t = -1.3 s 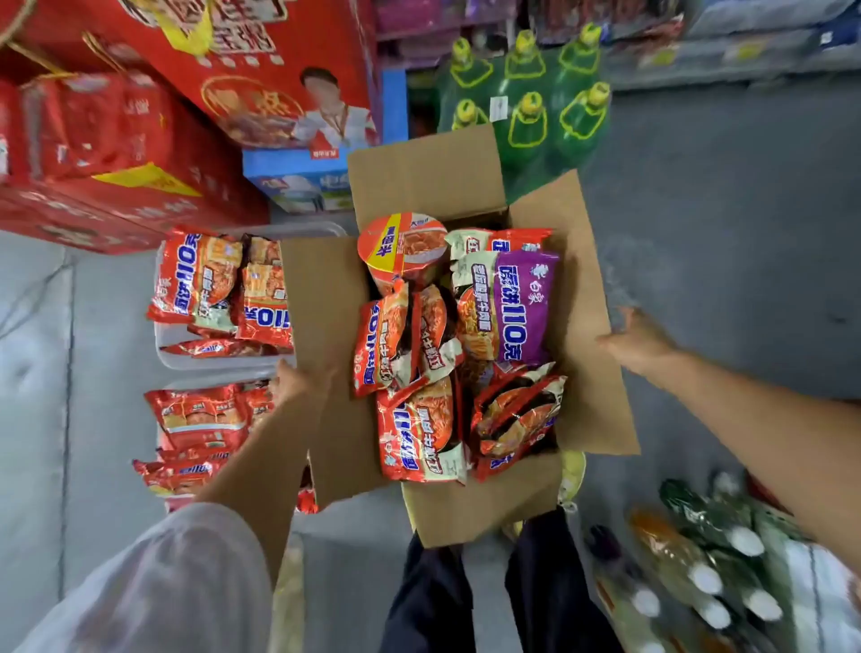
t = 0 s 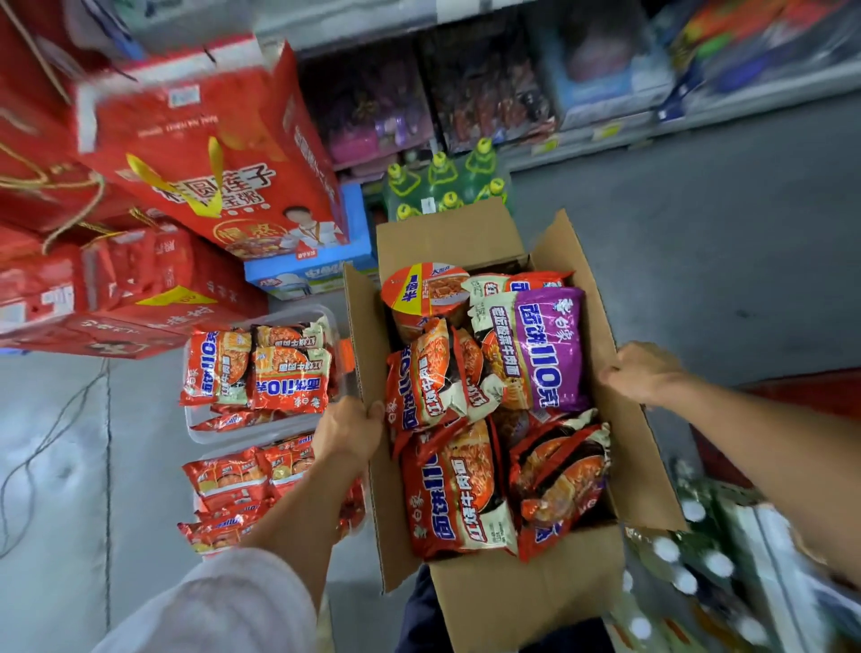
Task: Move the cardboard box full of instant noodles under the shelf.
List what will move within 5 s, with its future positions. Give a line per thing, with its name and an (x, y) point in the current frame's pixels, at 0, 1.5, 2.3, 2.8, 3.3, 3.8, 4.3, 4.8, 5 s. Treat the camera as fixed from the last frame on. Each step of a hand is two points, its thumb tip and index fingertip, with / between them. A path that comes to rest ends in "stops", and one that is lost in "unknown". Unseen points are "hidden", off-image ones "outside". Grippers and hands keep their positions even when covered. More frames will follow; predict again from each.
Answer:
open cardboard box of instant noodles: (492, 411) outside outside outside outside outside outside outside outside
left hand: (378, 400)/(370, 430) outside outside outside outside outside outside outside outside
right hand: (608, 370)/(622, 382) outside outside outside outside outside outside outside outside

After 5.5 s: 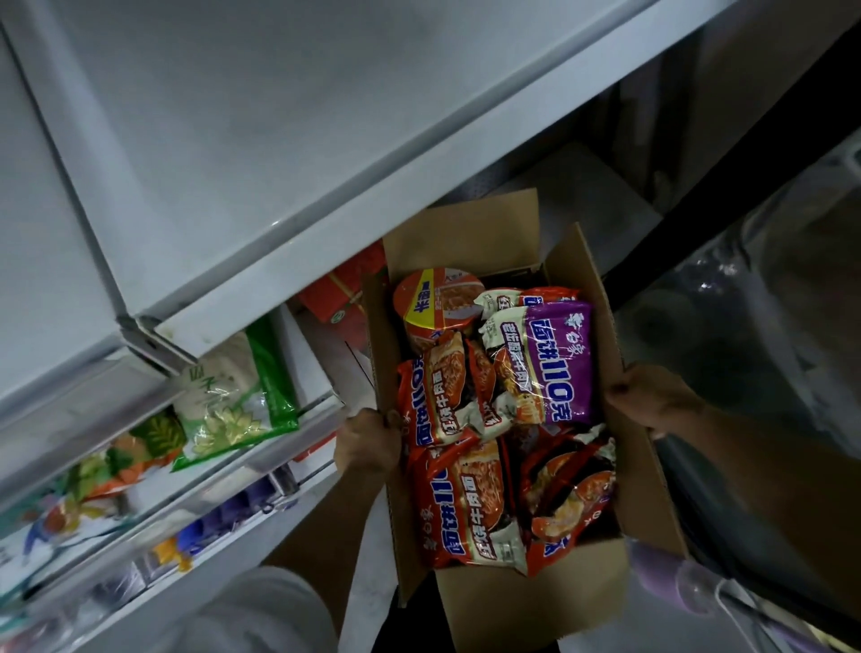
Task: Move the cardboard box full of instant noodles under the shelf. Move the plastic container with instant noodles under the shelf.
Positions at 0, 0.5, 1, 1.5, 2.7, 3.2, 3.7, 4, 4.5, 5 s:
open cardboard box of instant noodles: (500, 415) (509, 420) (511, 440) (480, 551) hidden hidden hidden hidden hidden hidden
left hand: (391, 408)/(383, 431) (388, 424)/(382, 437) (401, 449)/(391, 454) (189, 592)/(207, 576) unknown
right hand: (607, 388)/(615, 398) (609, 419)/(621, 413) (568, 411)/(599, 370) (341, 516)/(337, 518) unknown

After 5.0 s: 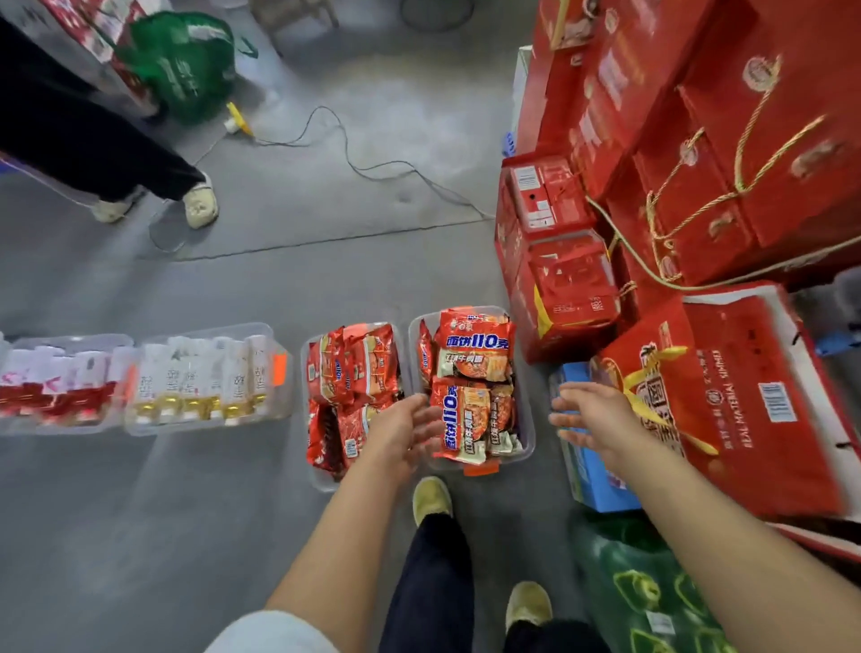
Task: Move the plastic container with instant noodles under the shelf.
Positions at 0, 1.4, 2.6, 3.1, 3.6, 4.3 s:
clear plastic container of face-up red noodle bags: (470, 386) (474, 385) (486, 415) (475, 518) outside outside
left hand: (423, 400)/(435, 407) (425, 371)/(426, 389) (405, 357)/(420, 383) (426, 399)/(423, 437) outside outside
right hand: (564, 392)/(559, 387) (529, 356)/(531, 371) (587, 378)/(575, 405) (642, 552)/(610, 552) outside unknown

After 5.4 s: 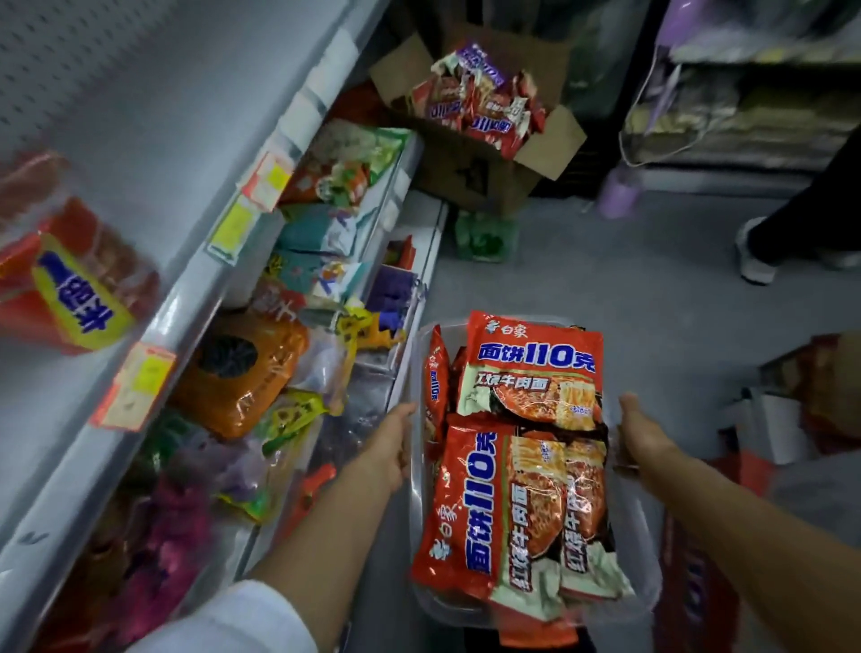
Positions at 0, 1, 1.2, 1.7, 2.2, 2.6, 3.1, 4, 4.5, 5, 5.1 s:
clear plastic container of face-up red noodle bags: (525, 467) (520, 263) (507, 262) (490, 276) (481, 279) (479, 278) (483, 283) (483, 283) (483, 283) hidden hidden
left hand: (419, 404)/(432, 428) (464, 221)/(468, 235) (460, 218)/(458, 240) (443, 254)/(442, 268) (438, 251)/(442, 267) (448, 255)/(452, 264) (458, 220)/(462, 224) (417, 94)/(426, 92) (338, 137)/(346, 134) outside outside
right hand: (626, 392)/(614, 431) (589, 231)/(576, 258) (573, 233)/(559, 257) (538, 251)/(528, 270) (526, 259)/(518, 282) (518, 254)/(519, 276) (519, 219)/(512, 239) (475, 53)/(460, 85) (375, 32)/(375, 76) (140, 275)/(155, 309) (31, 478)/(52, 525)

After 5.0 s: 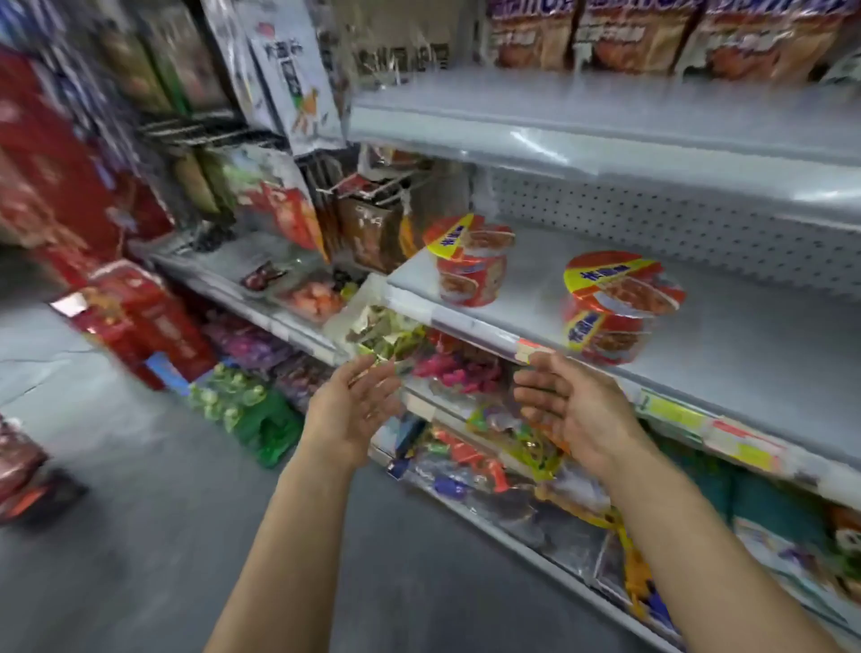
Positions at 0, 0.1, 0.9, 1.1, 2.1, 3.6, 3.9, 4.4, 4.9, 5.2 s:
clear plastic container of barcode-up red noodle bags: (24, 474) (24, 474) (24, 474) (24, 474) (24, 474) (12, 482) (5, 471) outside outside (12, 407)
left hand: (361, 365)/(378, 360) (284, 352)/(303, 349) outside outside outside outside outside outside outside outside
right hand: (551, 356)/(529, 363) (461, 331)/(443, 339) (93, 282)/(81, 287) (55, 268)/(43, 273) outside (7, 421)/(15, 439) (6, 403)/outside (10, 361)/(15, 387) (12, 345)/(10, 364) (34, 348)/(20, 367)

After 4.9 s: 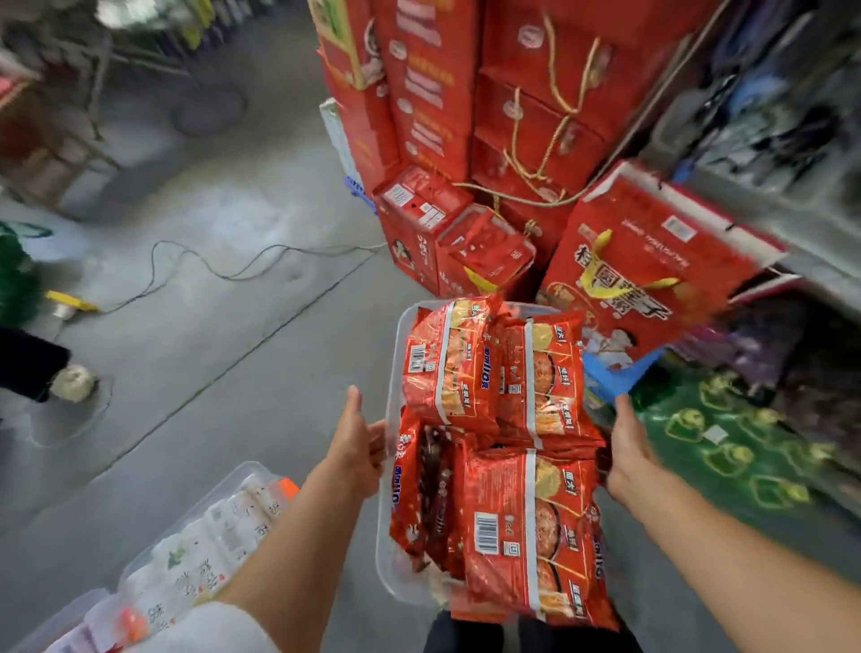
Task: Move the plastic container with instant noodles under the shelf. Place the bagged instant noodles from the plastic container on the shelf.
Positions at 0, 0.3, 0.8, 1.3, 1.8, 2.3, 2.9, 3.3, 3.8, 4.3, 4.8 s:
clear plastic container of barcode-up red noodle bags: (495, 458) (618, 504) outside outside outside outside outside outside outside outside outside
left hand: (355, 389)/(410, 433) (482, 370)/(516, 435) outside outside outside outside outside outside outside outside outside
right hand: (615, 392)/(581, 413) (798, 479)/(725, 495) outside outside unknown

